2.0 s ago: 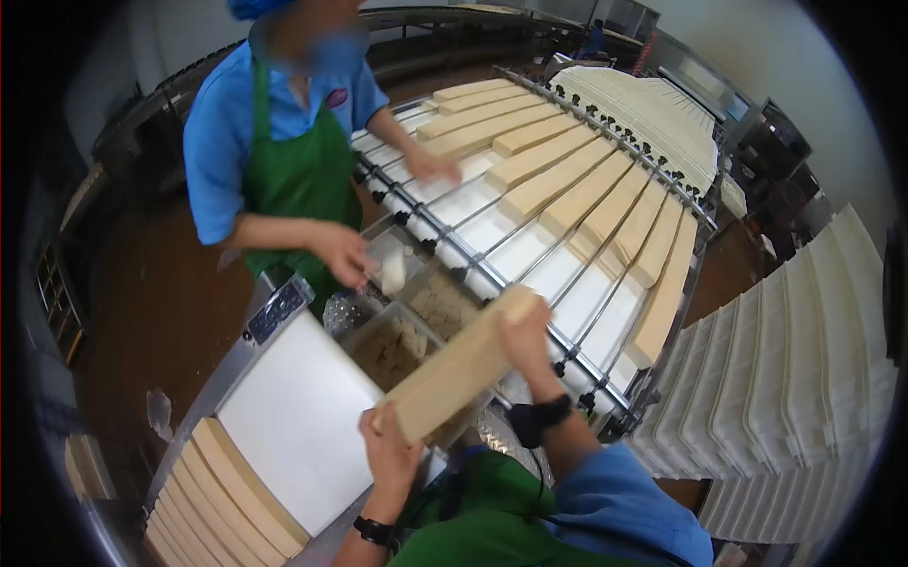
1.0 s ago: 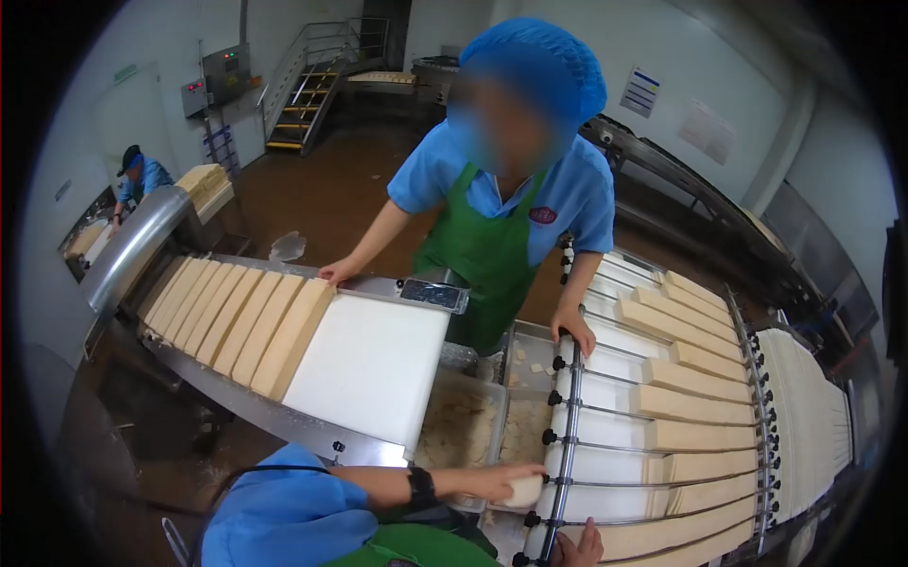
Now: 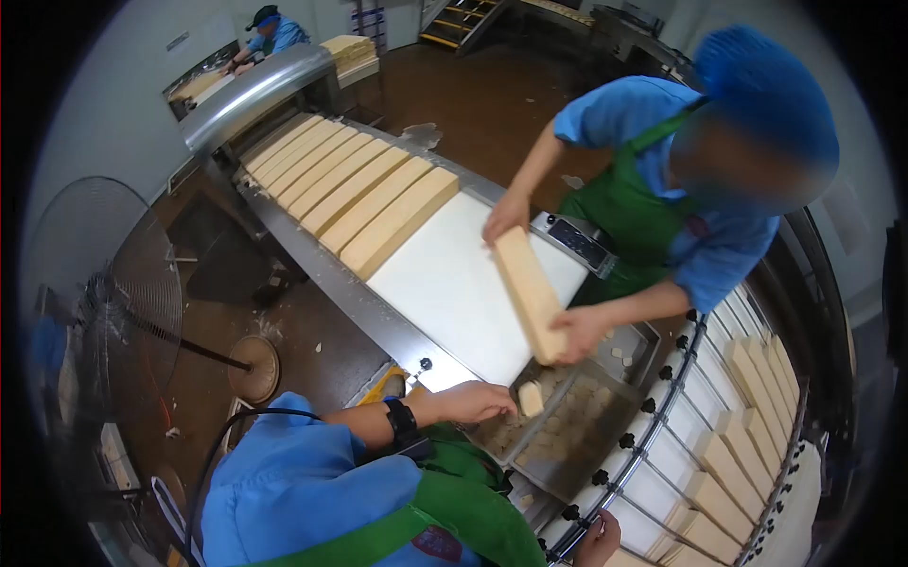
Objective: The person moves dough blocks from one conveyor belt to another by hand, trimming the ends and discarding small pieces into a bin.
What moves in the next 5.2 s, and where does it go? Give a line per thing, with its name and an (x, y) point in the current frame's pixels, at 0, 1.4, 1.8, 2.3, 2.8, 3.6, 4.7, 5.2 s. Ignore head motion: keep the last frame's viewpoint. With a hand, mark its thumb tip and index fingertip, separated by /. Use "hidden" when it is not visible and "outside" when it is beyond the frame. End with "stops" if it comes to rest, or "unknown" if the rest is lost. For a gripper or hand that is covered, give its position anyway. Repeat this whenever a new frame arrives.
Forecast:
long beige dough block: (402, 223) (401, 214) (466, 253) (591, 424) (627, 526) (621, 529) hidden hidden
long beige dough block: (357, 190) (357, 190) (357, 190) (357, 190) (357, 190) (357, 190) (357, 190) (389, 215)
left hand: (498, 412)/(512, 412) (378, 277)/(362, 245) (402, 295)/(407, 257) (519, 394)/(552, 359) (596, 513)/(623, 513) (604, 489)/(631, 483) (359, 269)/(341, 234) (364, 275)/(348, 238)
right hand: (597, 521)/(599, 513) (423, 180)/(448, 172) (501, 234)/(537, 236) (644, 448)/(661, 474) (672, 539)/(662, 547) (666, 531)/(675, 547) (426, 233)/(437, 217) (414, 179)/(441, 172)

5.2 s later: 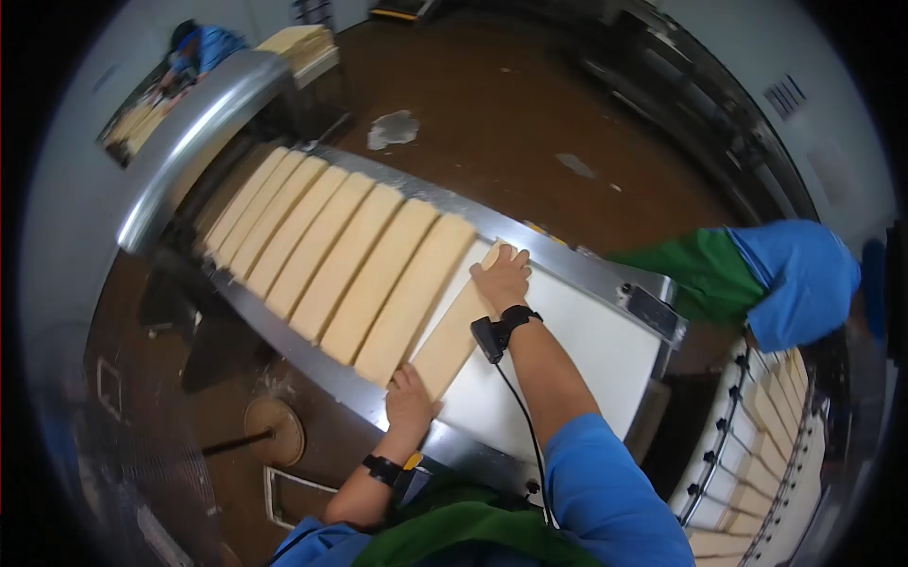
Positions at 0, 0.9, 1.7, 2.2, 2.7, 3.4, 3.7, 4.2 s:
long beige dough block: (454, 329) (709, 511) (724, 523) (730, 527) (730, 527) (730, 527) (730, 527) hidden
small dough end slice: hidden hidden (712, 515) (689, 495) hidden hidden hidden hidden
left hand: (438, 405)/(403, 364) (687, 514)/(714, 492) (706, 519)/(721, 510) (684, 502)/(697, 491) (582, 500)/(585, 495) (560, 503)/(569, 493) (552, 490)/(557, 480) (461, 419)/(436, 399)
right hand: (474, 267)/(505, 248) (728, 510)/(723, 519) (735, 519)/(734, 522) (724, 502)/(733, 503) (692, 478)/(690, 475) (686, 475)/(689, 475) (690, 475)/(690, 474) (692, 468)/(691, 469)

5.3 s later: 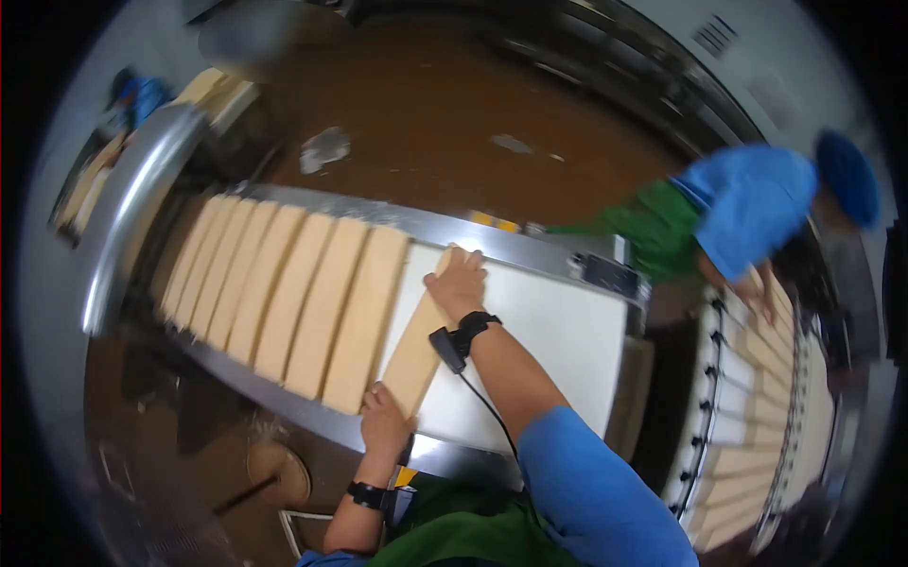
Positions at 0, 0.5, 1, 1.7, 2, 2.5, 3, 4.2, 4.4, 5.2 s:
long beige dough block: (423, 337) (660, 413) (783, 448) (794, 453) (782, 459) stops
long beige dough block: hidden hidden hidden hidden (375, 323) (375, 323) (375, 323) (635, 406) (703, 414) (752, 409)
small dough end slice: hidden hidden hidden (723, 422) (684, 437) hidden hidden hidden hidden hidden
left hand: (416, 422)/(374, 386) (551, 437)/(549, 400) (711, 437)/(729, 411) (719, 425)/(726, 413) (676, 442)/(687, 429) (411, 416)/(380, 406) (382, 389)/(334, 370) (577, 442)/(577, 405) (653, 434)/(671, 400) (726, 395)/(736, 379)
right hand: (432, 279)/(459, 253) (636, 364)/(663, 368) (745, 427)/(744, 435) (723, 428)/(740, 421) (717, 430)/(736, 412) (648, 409)/(641, 404) (438, 310)/(449, 279) (669, 382)/(689, 387) (732, 403)/(740, 411) (743, 398)/(753, 389)

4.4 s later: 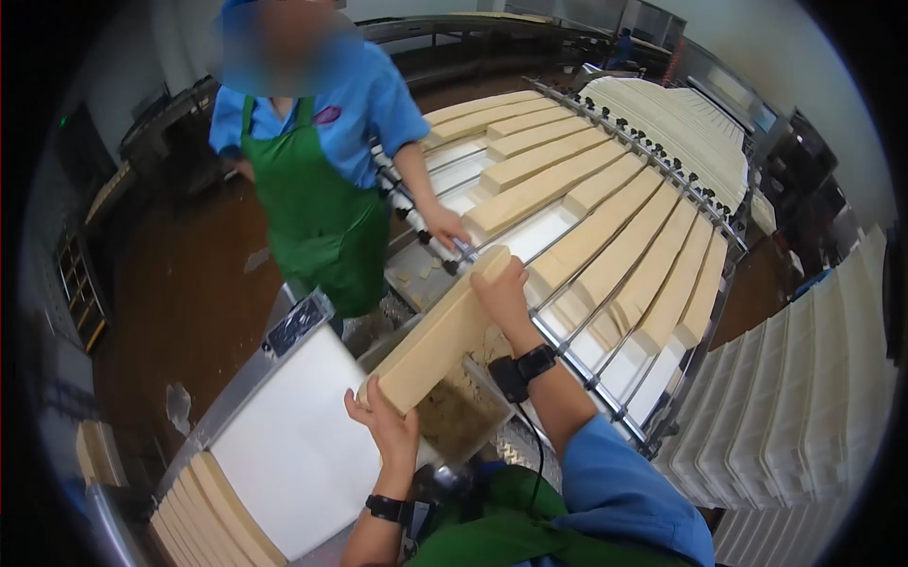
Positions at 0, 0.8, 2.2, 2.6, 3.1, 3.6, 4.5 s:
long beige dough block: (443, 333) (544, 227) hidden hidden hidden (600, 237) (600, 237)
long beige dough block: (234, 513) (234, 513) (234, 513) (262, 492) (352, 424) (585, 389) (673, 363)
left hand: (408, 409)/(370, 380) (486, 263)/(478, 240) (284, 535)/(258, 550) (288, 536)/(262, 547) (353, 509)/(312, 493) (534, 459)/(547, 429) (618, 417)/(618, 408)
right hand: (474, 277)/(508, 260) (515, 236)/(520, 214) (249, 463)/(236, 431) (211, 478)/(203, 449) (321, 386)/(345, 348) (644, 345)/(669, 341) (652, 426)/(646, 412)

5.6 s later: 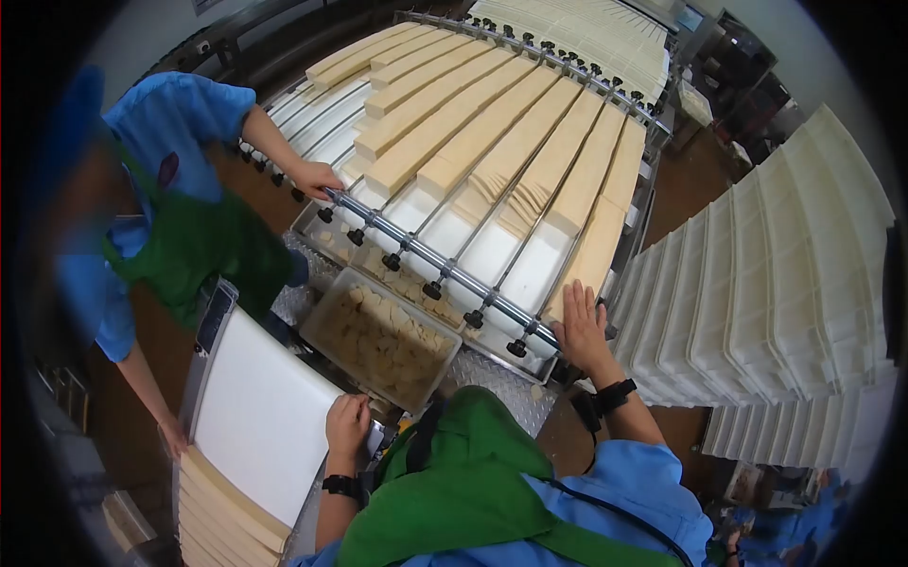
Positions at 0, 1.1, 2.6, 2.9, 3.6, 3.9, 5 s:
long beige dough block: (586, 265) (581, 277) hidden hidden hidden hidden (599, 244)
long beige dough block: hidden hidden (223, 500) (221, 500) (242, 453) (303, 378) (556, 251)
left hand: (365, 404)/(364, 402) (366, 404)/(365, 400) (273, 522)/(260, 542) (275, 520)/(257, 539) (287, 499)/(261, 498) (314, 439)/(278, 428) (447, 340)/(451, 319)
right hand: (554, 326)/(570, 287) (573, 233)/(595, 214) (253, 411)/(243, 392) (203, 471)/(190, 447) (217, 406)/(219, 365) (327, 311)/(361, 278) (515, 320)/(540, 272)

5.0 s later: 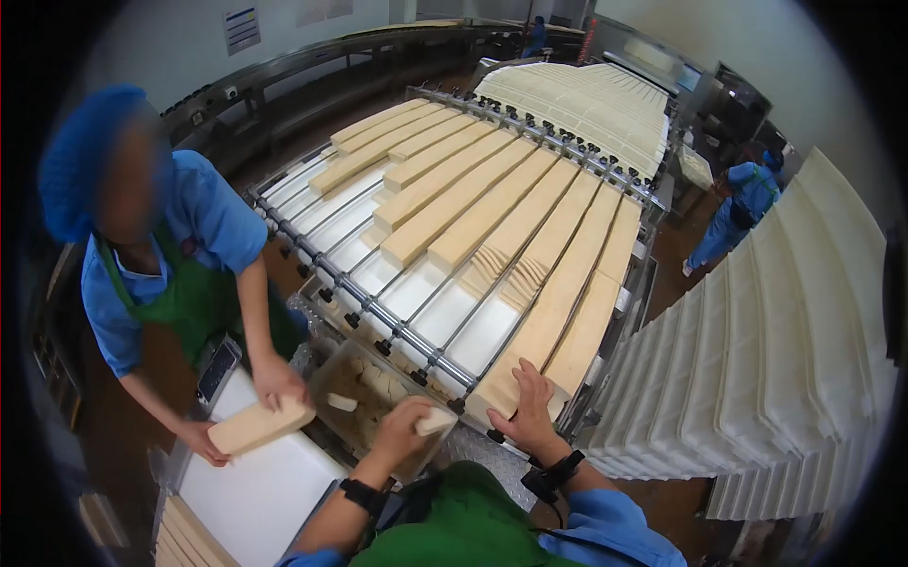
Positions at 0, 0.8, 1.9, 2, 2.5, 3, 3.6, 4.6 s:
long beige dough block: (522, 357) (501, 379) (501, 379) (501, 379) (501, 379) (501, 379) (501, 379) hidden
left hand: (427, 427)/(430, 409) (357, 479)/(355, 475) (355, 477)/(347, 481) (355, 476)/(347, 481) unknown
right hand: (490, 413)/(515, 370) (493, 411)/(514, 374) (493, 407)/(514, 379) (493, 407)/(514, 379) (494, 404)/(512, 380) (494, 402)/(513, 379) (497, 400)/(512, 378) (445, 425)/(456, 389)

